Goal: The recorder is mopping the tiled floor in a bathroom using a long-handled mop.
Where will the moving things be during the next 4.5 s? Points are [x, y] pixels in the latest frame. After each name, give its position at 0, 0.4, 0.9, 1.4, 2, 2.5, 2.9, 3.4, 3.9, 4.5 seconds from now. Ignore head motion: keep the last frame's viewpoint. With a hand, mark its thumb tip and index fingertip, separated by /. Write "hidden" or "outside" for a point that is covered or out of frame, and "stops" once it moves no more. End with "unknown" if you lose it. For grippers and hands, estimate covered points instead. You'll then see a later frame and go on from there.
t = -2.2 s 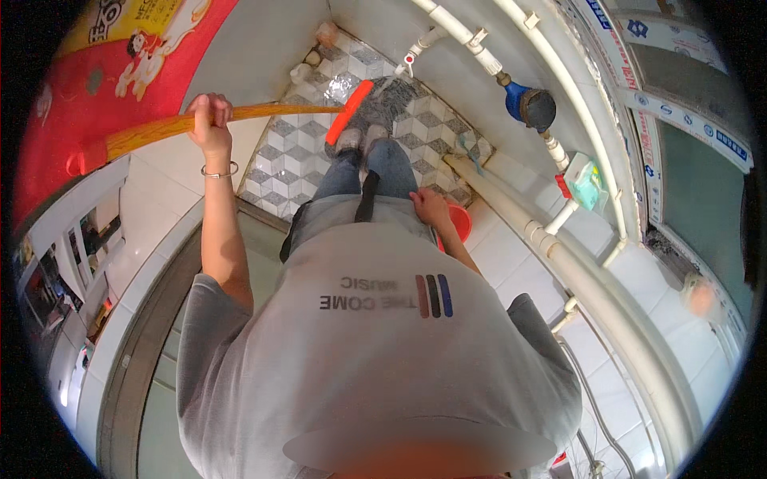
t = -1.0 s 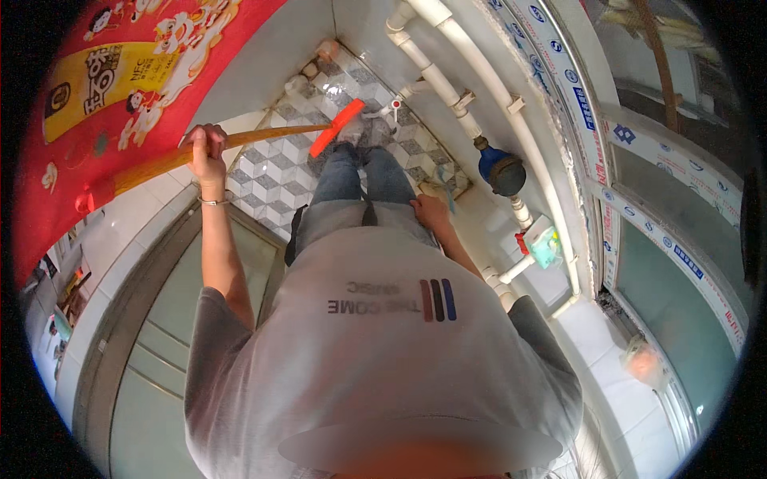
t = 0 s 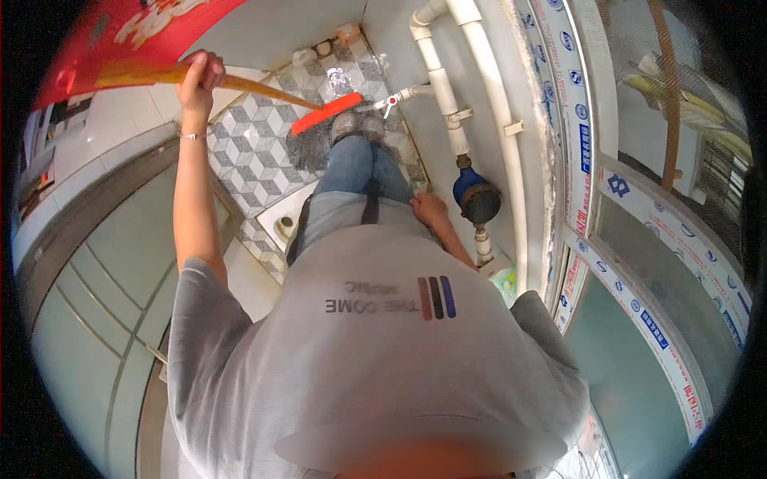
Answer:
mop with wooden handle and red head: [254, 87] [248, 93] [242, 107] [247, 108] [253, 110] [255, 108] [250, 107] [234, 110] [211, 100] [207, 103]
left hand: [201, 54]/[212, 69] [203, 51]/[214, 65] [207, 60]/[219, 75] [206, 68]/[217, 82] [222, 66]/[231, 79] [221, 66]/[231, 80] [215, 61]/[224, 75] [218, 73]/[227, 86] [207, 64]/[216, 75] [203, 64]/[208, 81]
right hand: [409, 200]/[417, 202] [395, 190]/[406, 195] [389, 187]/[399, 190] [402, 199]/[409, 202] [403, 202]/[411, 205] [402, 201]/[410, 204] [391, 190]/[399, 194] [370, 174]/[378, 172] [339, 166]/[349, 163] [316, 180]/[324, 178]

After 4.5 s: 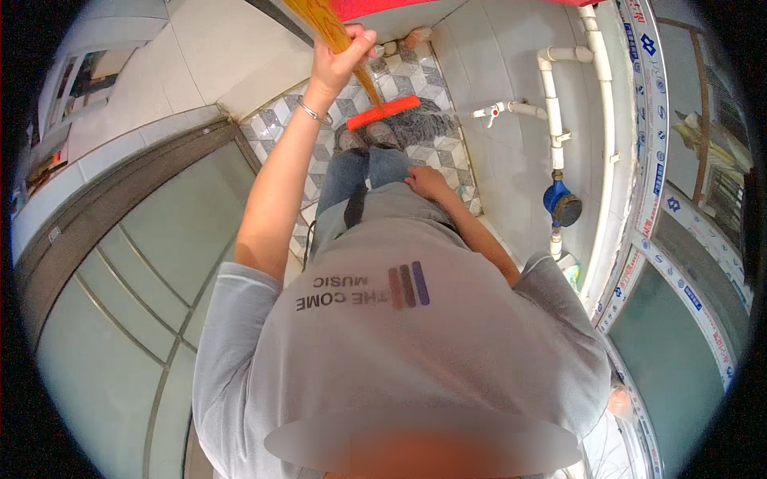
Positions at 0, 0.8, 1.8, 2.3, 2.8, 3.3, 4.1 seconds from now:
mop with wooden handle and red head: [363, 75] [381, 114] [404, 123] [465, 184] [479, 228] [492, 225] [504, 227]
left hand: [371, 33]/[366, 52] [319, 92]/[324, 86] [260, 154]/[260, 153] [241, 167]/[241, 171] [316, 188]/[308, 192] [353, 193]/[338, 196] [368, 190]/[354, 189]
right hand: [408, 175]/[414, 174] [385, 87]/[385, 79] [459, 90]/[445, 111] [672, 264]/[633, 281] [543, 291]/[529, 291] [542, 287]/[530, 292] [546, 285]/[535, 290]

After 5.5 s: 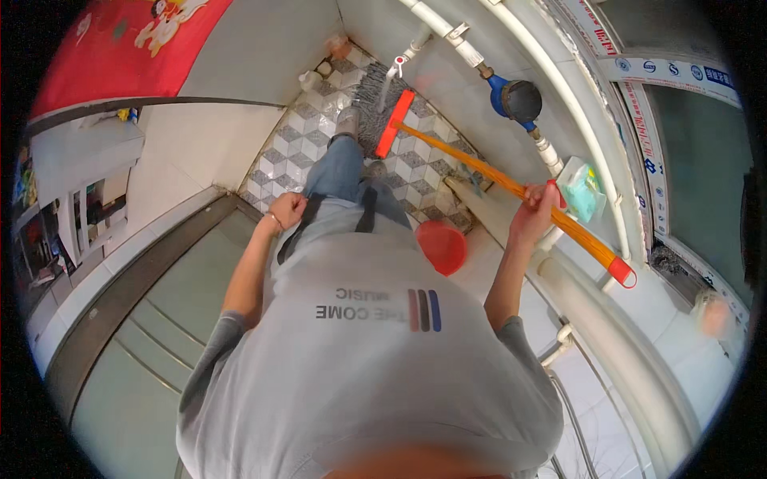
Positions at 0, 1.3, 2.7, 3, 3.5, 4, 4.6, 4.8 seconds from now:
mop with wooden handle and red head: [467, 160] [258, 121] [204, 119] [223, 109] [215, 120] [206, 116] [206, 128] [212, 126]
left hand: [302, 203]/[297, 210] [205, 177]/[204, 153] [112, 150]/[125, 154] [171, 150]/[181, 152] [137, 156]/[147, 175] [139, 148]/[144, 164] [145, 160]/[148, 165] [142, 146]/[146, 148]
right hand: [551, 188]/[541, 198] [240, 47]/[255, 65] [347, 195]/[355, 200] [347, 173]/[356, 179] [329, 160]/[340, 169] [321, 136]/[332, 146] [313, 126]/[323, 134] [313, 125]/[323, 132]

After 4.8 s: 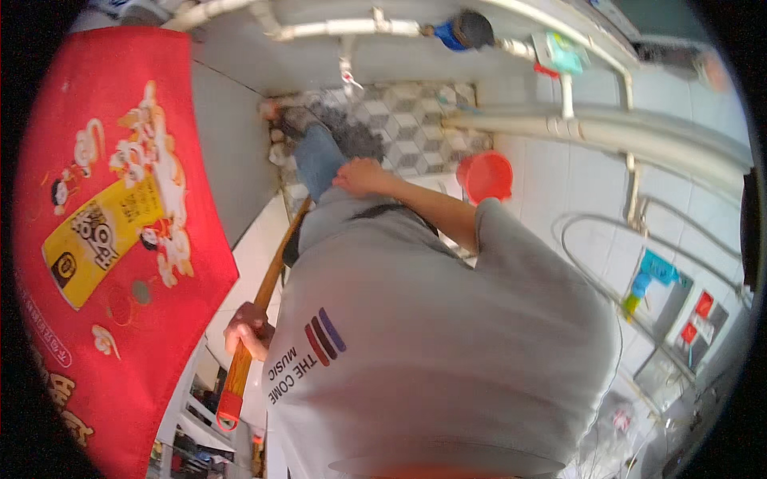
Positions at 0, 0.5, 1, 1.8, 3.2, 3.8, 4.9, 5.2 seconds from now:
mop with wooden handle and red head: [279, 257] [300, 245] [312, 241] [312, 236] [343, 202] [371, 189] [407, 138] [433, 158]
left hand: [241, 327]/[244, 325] [262, 319]/[271, 325] [289, 308]/[295, 312] [292, 305]/[295, 309] [311, 248]/[313, 256] [363, 218]/[342, 187] [340, 319]/[341, 316] [353, 325]/[355, 326]
right hand: [337, 181]/[346, 178] [373, 204]/[381, 205] [406, 213]/[412, 217] [403, 194]/[412, 198] [427, 199]/[431, 203] [349, 190]/[353, 183] [448, 67]/[451, 82] [543, 45]/[525, 71]

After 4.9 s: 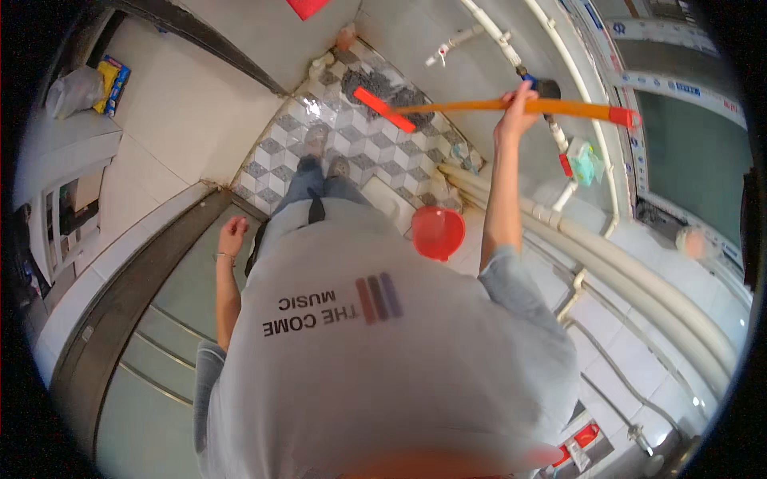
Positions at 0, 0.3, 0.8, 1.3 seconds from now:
mop with wooden handle and red head: [461, 105] [486, 115] [511, 126] [455, 102]
left hand: [243, 222]/[245, 222] [245, 244]/[244, 247] [230, 189]/[234, 189] [233, 222]/[236, 225]
right hand: [531, 87]/[522, 98] [607, 96]/[586, 107] [663, 146]/[654, 141] [585, 83]/[567, 104]

